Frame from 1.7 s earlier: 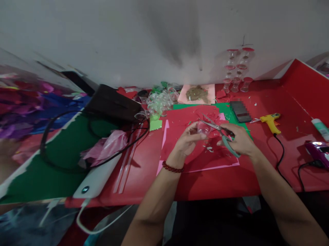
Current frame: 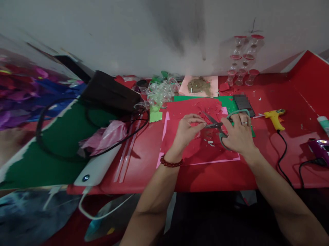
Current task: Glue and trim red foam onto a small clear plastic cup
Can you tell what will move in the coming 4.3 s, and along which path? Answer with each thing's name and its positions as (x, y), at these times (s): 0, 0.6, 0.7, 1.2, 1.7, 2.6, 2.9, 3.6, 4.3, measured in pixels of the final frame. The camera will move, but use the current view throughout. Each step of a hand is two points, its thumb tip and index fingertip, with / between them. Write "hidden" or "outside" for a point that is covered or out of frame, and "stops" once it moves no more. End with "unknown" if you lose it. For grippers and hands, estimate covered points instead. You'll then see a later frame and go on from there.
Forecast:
small clear plastic cup: (196, 133) (196, 133) (196, 133) (197, 122) (209, 121) (213, 120) (215, 118) (210, 123) (210, 124)
green-handled scissors: (222, 125) (227, 119) (227, 119) (254, 140) (261, 138) (265, 144) stops
left hand: (206, 124)/(206, 124) (199, 120)/(200, 121) (197, 117)/(197, 122) (199, 123)/(199, 119) (208, 123)/(210, 115) (209, 121)/(203, 128) (214, 127)/(213, 123) (213, 127)/(210, 119) (211, 127)/(207, 120)
right hand: (224, 132)/(219, 121) (226, 125)/(228, 116) (225, 124)/(228, 116) (251, 142)/(255, 135) (256, 137)/(256, 132) (217, 116)/(219, 121) (219, 115)/(221, 121) (217, 119)/(222, 128) (215, 121)/(216, 124)

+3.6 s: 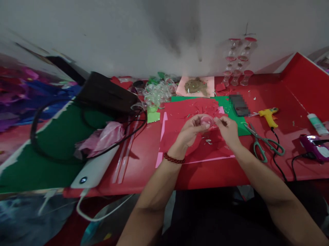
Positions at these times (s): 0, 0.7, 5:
small clear plastic cup: (207, 122) (208, 123) (225, 116)
left hand: (210, 126)/(207, 118) (209, 126)/(205, 119) (169, 135)/(165, 132)
right hand: (214, 117)/(219, 127) (212, 119)/(213, 122) (221, 111)/(226, 117)

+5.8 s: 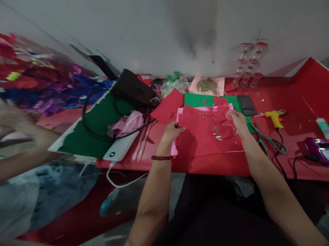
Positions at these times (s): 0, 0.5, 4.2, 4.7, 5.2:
small clear plastic cup: hidden hidden (240, 128) (246, 129) (259, 130)
large red foam sheet: (207, 133) (205, 134) hidden hidden (218, 168)
left hand: (187, 129)/(182, 128) (187, 136)/(183, 130) unknown

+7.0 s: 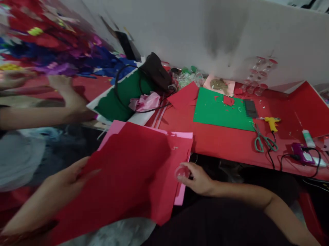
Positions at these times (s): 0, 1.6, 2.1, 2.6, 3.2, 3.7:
small clear plastic cup: (182, 174) (224, 143) (264, 130) (266, 110) (261, 107) (261, 107)
right hand: (176, 178)/(176, 166) (225, 140)/(223, 137) (265, 124)/(266, 126) (264, 106)/(264, 109) (248, 109)/(257, 109) (246, 114)/(257, 112)

